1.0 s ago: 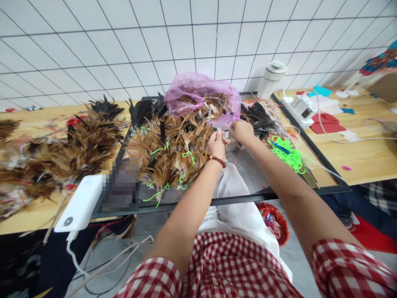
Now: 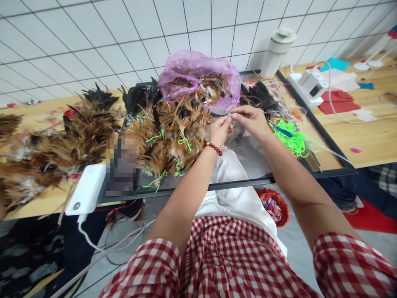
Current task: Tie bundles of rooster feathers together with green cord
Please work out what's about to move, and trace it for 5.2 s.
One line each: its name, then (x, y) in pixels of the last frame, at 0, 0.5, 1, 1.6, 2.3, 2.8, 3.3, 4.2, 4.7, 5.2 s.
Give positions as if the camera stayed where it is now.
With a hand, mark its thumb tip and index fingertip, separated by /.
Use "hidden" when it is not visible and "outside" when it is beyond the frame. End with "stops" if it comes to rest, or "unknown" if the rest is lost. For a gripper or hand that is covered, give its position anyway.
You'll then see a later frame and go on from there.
small bundle of brown rooster feathers: (229, 121) (219, 117) (221, 118) (232, 122) (222, 119) (220, 122) (230, 123) (234, 123) (223, 120) (225, 119)
left hand: (233, 113)/(232, 122) (223, 110)/(224, 118) (224, 111)/(225, 118) (238, 116)/(236, 124) (224, 112)/(225, 119) (222, 111)/(223, 118) (234, 114)/(233, 122) (239, 121)/(235, 130) (226, 113)/(226, 120) (226, 116)/(227, 115)
right hand: (229, 115)/(231, 116) (238, 124)/(238, 126) (237, 126)/(239, 128) (236, 113)/(235, 115) (239, 124)/(239, 125) (226, 121)/(231, 124) (234, 114)/(237, 118) (231, 114)/(236, 120) (240, 121)/(239, 121) (225, 116)/(230, 122)

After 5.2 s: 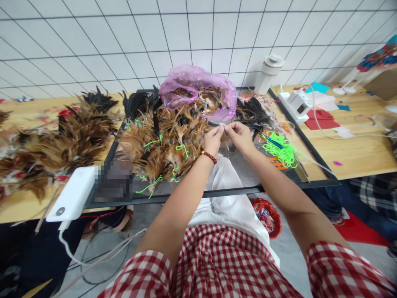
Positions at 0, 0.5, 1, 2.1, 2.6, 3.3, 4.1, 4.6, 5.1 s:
small bundle of brown rooster feathers: (222, 129) (220, 130) (228, 135) (218, 129) (225, 128) (230, 132) (217, 128) (222, 129) (223, 128)
left hand: (224, 126)/(225, 126) (224, 123)/(225, 130) (235, 129)/(231, 138) (219, 125)/(221, 128) (227, 127)/(227, 126) (235, 130)/(231, 138) (218, 122)/(220, 130) (223, 123)/(225, 130) (224, 128)/(225, 129)
right hand: (223, 126)/(227, 131) (226, 126)/(227, 127) (230, 130)/(229, 130) (233, 129)/(233, 132) (227, 132)/(227, 136) (230, 128)/(229, 128) (232, 135)/(230, 134) (230, 126)/(231, 131) (226, 127)/(224, 130)

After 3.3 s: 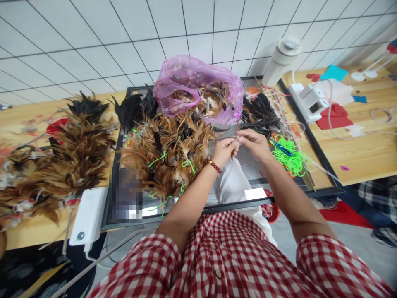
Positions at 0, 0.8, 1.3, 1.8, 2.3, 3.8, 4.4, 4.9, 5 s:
small bundle of brown rooster feathers: (237, 142) (223, 135) (228, 137) (229, 135) (223, 134) stops
left hand: (242, 139)/(238, 147) (224, 129)/(225, 138) (229, 130)/(231, 137) (229, 133)/(231, 134) (225, 133)/(227, 133) (226, 129)/(227, 138) (225, 127)/(226, 136) stops
right hand: (237, 139)/(236, 136) (237, 139)/(235, 136) (237, 134)/(237, 138) (232, 136)/(230, 137) (233, 143)/(222, 137) (225, 101)/(229, 106) (244, 124)/(244, 119) (229, 127)/(228, 129) (234, 126)/(230, 127)

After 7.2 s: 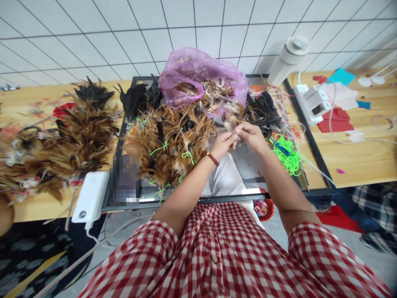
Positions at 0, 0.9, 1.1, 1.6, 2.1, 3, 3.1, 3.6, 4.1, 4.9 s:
small bundle of brown rooster feathers: (234, 137) (221, 130) (223, 130) (229, 133) (219, 131) (223, 132) (225, 132) (227, 131) (223, 132) (218, 130)
left hand: (242, 132)/(238, 141) (223, 125)/(225, 129) (225, 126)/(226, 129) (234, 127)/(232, 139) (220, 124)/(222, 133) (224, 128)/(226, 132) (226, 129)/(228, 133) (229, 127)/(229, 135) (225, 125)/(226, 135) (218, 123)/(221, 133)
right hand: (233, 130)/(235, 136) (229, 132)/(232, 134) (228, 134)/(228, 137) (230, 131)/(227, 129) (230, 130)/(230, 130) (226, 142)/(223, 143) (227, 141)/(224, 143) (230, 131)/(232, 132) (234, 122)/(233, 123) (238, 133)/(233, 133)

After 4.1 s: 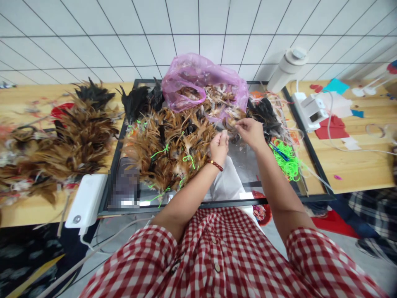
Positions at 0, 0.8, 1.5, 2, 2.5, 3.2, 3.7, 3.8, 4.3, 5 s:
small bundle of brown rooster feathers: (225, 136) (219, 134) (218, 134) (226, 135) (228, 137) (224, 134) (226, 134) (228, 136) (235, 141) (236, 142)
left hand: (227, 129)/(227, 139) (220, 127)/(223, 137) (218, 126)/(221, 137) (228, 127)/(229, 135) (233, 131)/(232, 140) (225, 130)/(227, 137) (229, 129)/(229, 135) (230, 130)/(231, 135) (241, 136)/(238, 144) (243, 140)/(236, 148)
right hand: (235, 127)/(234, 128) (239, 137)/(233, 137) (242, 119)/(245, 115) (227, 133)/(230, 133) (230, 134)/(228, 134) (243, 146)/(239, 149) (231, 133)/(235, 135) (228, 135)/(233, 136) (237, 139)/(236, 140) (235, 139)/(236, 140)

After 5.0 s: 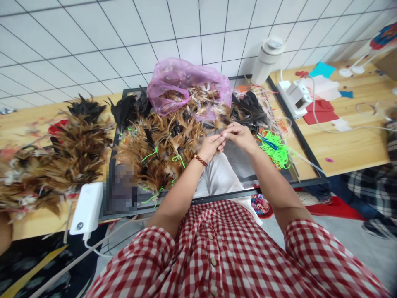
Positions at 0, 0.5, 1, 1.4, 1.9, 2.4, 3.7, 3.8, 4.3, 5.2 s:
small bundle of brown rooster feathers: (222, 137) (220, 135) (234, 134) (229, 140) (220, 137) (231, 150) (228, 146) (229, 146) (226, 150) (222, 141)
short piece of green cord: hidden (262, 138) (269, 122) (236, 144) (230, 139) (226, 144) (227, 144) (227, 144) (224, 141) (221, 135)
left hand: (229, 135)/(224, 143) (225, 132)/(223, 133) (238, 129)/(236, 136) (238, 133)/(232, 142) (225, 136)/(222, 146) (234, 151)/(226, 159) (231, 144)/(224, 156) (233, 145)/(224, 157) (230, 151)/(224, 159) (224, 134)/(221, 139)
right hand: (220, 135)/(222, 136) (263, 131)/(263, 133) (273, 112)/(276, 115) (233, 136)/(230, 131) (238, 130)/(234, 127) (221, 135)/(216, 131) (228, 136)/(223, 140) (227, 135)/(223, 140) (225, 148)/(226, 151) (226, 133)/(228, 131)

